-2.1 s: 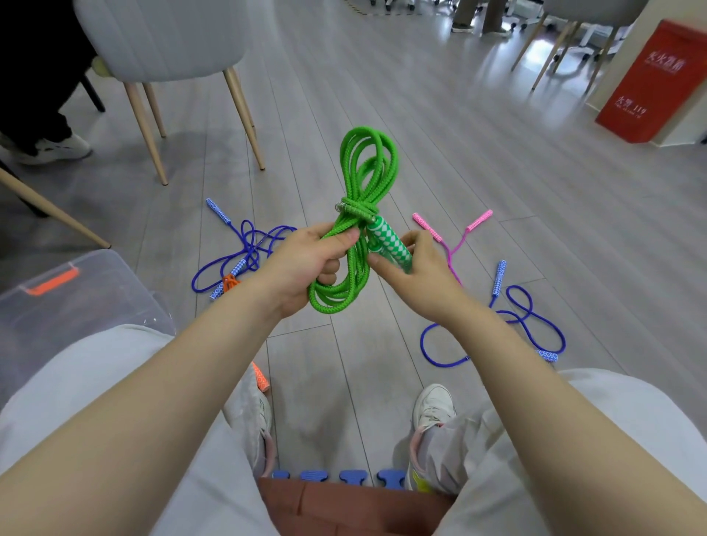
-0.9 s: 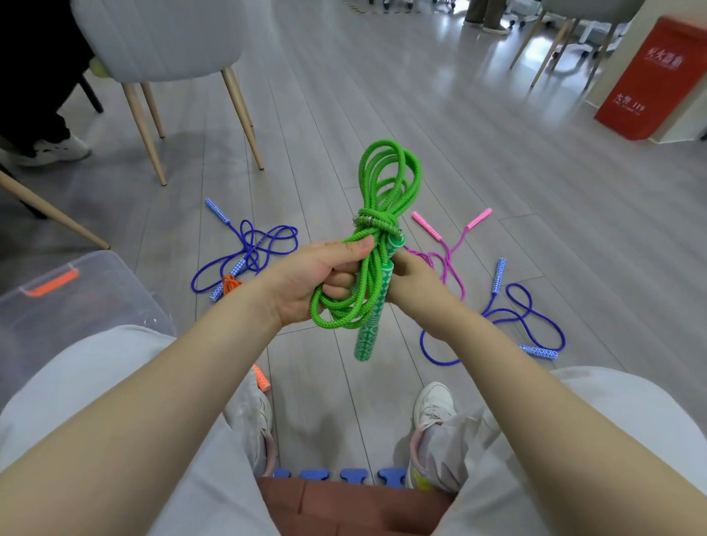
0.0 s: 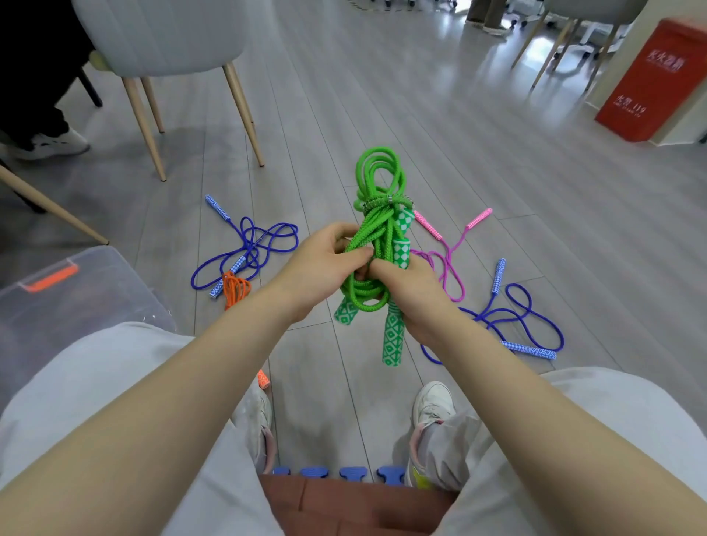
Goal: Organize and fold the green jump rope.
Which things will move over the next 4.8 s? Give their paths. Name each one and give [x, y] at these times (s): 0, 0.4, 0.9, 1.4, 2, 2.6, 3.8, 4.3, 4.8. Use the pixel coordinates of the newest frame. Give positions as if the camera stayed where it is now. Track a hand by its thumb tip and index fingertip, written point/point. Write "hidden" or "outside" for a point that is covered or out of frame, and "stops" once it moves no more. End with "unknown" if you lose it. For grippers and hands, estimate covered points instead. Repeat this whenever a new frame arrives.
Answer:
green jump rope: [380, 223] [387, 209] [402, 231] [408, 233] [406, 241] [408, 219] [412, 225] [416, 237] [412, 241]
left hand: [371, 250]/[372, 239] [368, 255]/[365, 265] [357, 268]/[355, 278] [365, 248]/[337, 243] [345, 250]/[356, 255] [358, 245]/[364, 239] [362, 249]/[369, 236] [365, 258]/[375, 252] [359, 263]/[370, 264]
right hand: [365, 275]/[357, 269] [376, 264]/[377, 241] [370, 263]/[391, 246] [363, 253]/[369, 244] [362, 252]/[360, 249] [392, 234]/[377, 234] [371, 257]/[369, 246] [375, 279]/[368, 265] [373, 286]/[363, 269]

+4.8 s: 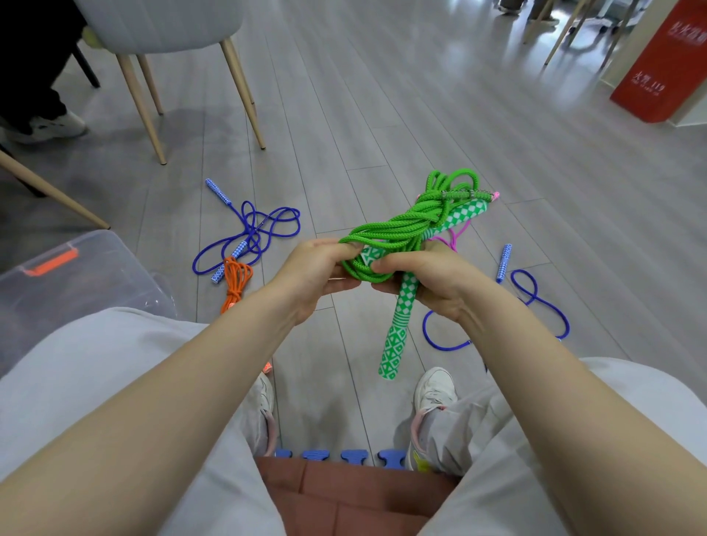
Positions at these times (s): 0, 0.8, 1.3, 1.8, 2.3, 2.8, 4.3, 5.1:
green jump rope: [414, 224] [414, 224] [417, 223] [426, 221] [430, 208] [427, 203] [455, 230] [433, 217]
left hand: [359, 247]/[370, 248] [377, 272]/[389, 276] [383, 269]/[397, 273] [370, 252]/[387, 253] [378, 257]/[368, 247] [374, 237]/[372, 224] [392, 308]/[369, 319] [393, 253]/[372, 222]
right hand: [373, 270]/[363, 253] [402, 283]/[382, 272] [399, 291]/[376, 272] [392, 281]/[372, 262] [385, 258]/[380, 247] [382, 225]/[371, 222] [487, 155]/[502, 169] [436, 140]/[451, 160]

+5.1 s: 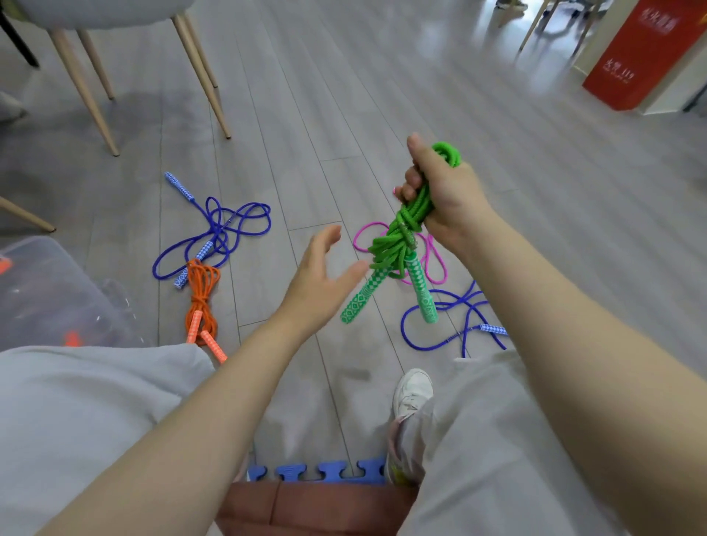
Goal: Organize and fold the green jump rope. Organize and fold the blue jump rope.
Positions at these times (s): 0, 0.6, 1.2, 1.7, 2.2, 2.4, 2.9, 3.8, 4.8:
green jump rope: [404, 227] [274, 198] [205, 284] [206, 295] [201, 302] stops
blue jump rope: [215, 230] [215, 230] [215, 230] [215, 230] [216, 228] [216, 228] [218, 214] [296, 248] [368, 243]
left hand: [362, 266]/[339, 231] [281, 222]/[275, 218] [212, 286]/[190, 280] [202, 289]/[185, 286] [196, 271]/[183, 270] [199, 270]/[192, 273] [228, 227]/[226, 236] [306, 168]/[310, 184] [365, 215]/[389, 235]
right hand: [406, 141]/[422, 164] [291, 153]/[293, 165] [264, 236]/[267, 244] [256, 249]/[258, 256] [265, 276]/[265, 268] [278, 290]/[271, 280] [275, 248]/[279, 245] [323, 184]/[335, 201] [372, 154]/[353, 141]

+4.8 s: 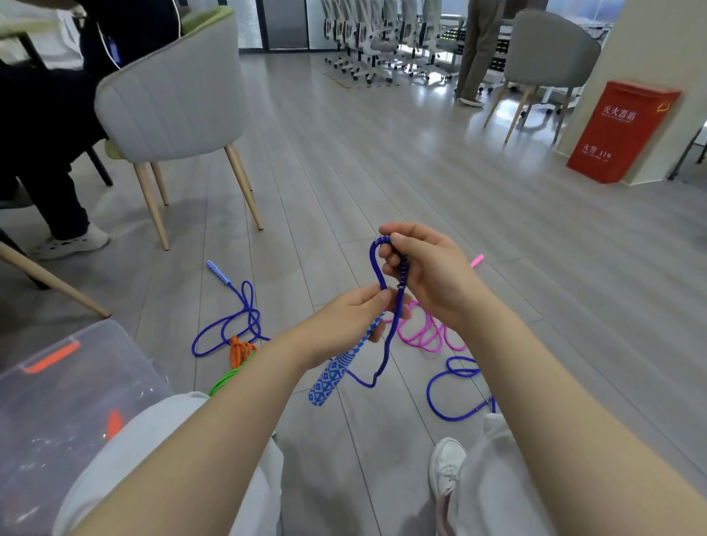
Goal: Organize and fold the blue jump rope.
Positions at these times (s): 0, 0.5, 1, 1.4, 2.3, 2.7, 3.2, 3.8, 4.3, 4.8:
blue jump rope: [392, 309] [360, 282] [334, 268] [353, 276] [274, 271] [359, 308] [375, 306] [323, 281] [305, 272] [334, 279]
left hand: [391, 286]/[410, 300] [363, 256]/[375, 277] [324, 238]/[345, 245] [345, 253]/[371, 253] [216, 234]/[231, 243] [357, 272]/[374, 289] [379, 286]/[402, 301] [330, 253]/[338, 267] [301, 258]/[319, 260] [344, 256]/[356, 265]
right hand: [392, 241]/[378, 234] [394, 241]/[361, 278] [374, 282]/[367, 305] [367, 274]/[366, 300] [458, 275]/[455, 288] [398, 256]/[394, 262] [411, 245]/[406, 251] [432, 242]/[463, 268] [419, 245]/[416, 259] [361, 298]/[360, 317]

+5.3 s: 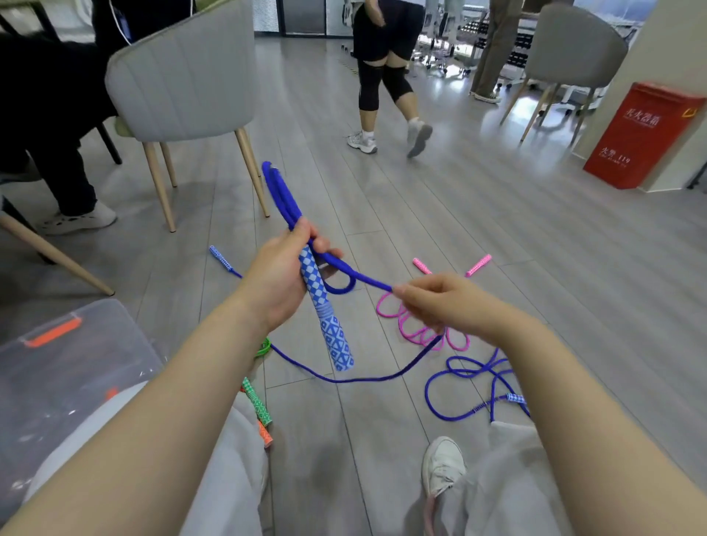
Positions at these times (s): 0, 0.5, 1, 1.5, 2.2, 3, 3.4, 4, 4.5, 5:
blue jump rope: [312, 252] [270, 255] [359, 284] [377, 298] [302, 264] [345, 273] [339, 275] [252, 250] [339, 272] [353, 280]
left hand: [305, 218]/[316, 235] [261, 218]/[270, 226] [368, 260]/[386, 264] [392, 292]/[403, 306] [312, 234]/[318, 241] [365, 268]/[366, 279] [347, 264]/[359, 272] [247, 228]/[252, 232] [346, 259]/[357, 257] [364, 278]/[374, 269]
right hand: [390, 287]/[414, 315] [472, 240]/[471, 261] [405, 233]/[389, 248] [444, 222]/[426, 237] [459, 227]/[484, 255] [363, 292]/[362, 307] [367, 291]/[368, 315] [464, 251]/[466, 259] [384, 266]/[374, 271] [384, 269]/[373, 274]

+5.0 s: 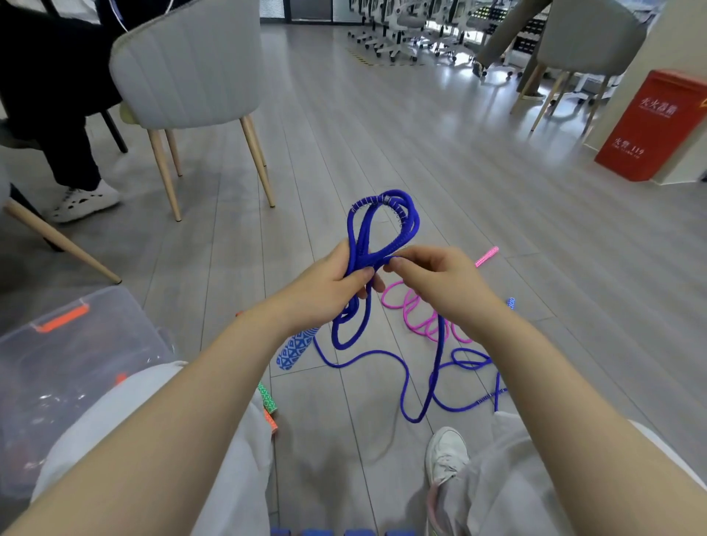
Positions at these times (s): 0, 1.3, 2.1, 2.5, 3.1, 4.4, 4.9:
blue jump rope: [360, 267] [355, 256] [292, 231] [261, 232] [369, 272] [338, 254] [340, 255]
left hand: [372, 265]/[382, 256] [364, 239]/[374, 241] [292, 205]/[299, 214] [250, 207]/[254, 212] [383, 264]/[397, 260] [349, 235]/[362, 246] [348, 235]/[358, 242]
right hand: [392, 256]/[381, 262] [380, 259]/[366, 274] [409, 258]/[423, 292] [472, 250]/[467, 266] [404, 246]/[399, 252] [375, 264]/[361, 264] [374, 268]/[375, 288]

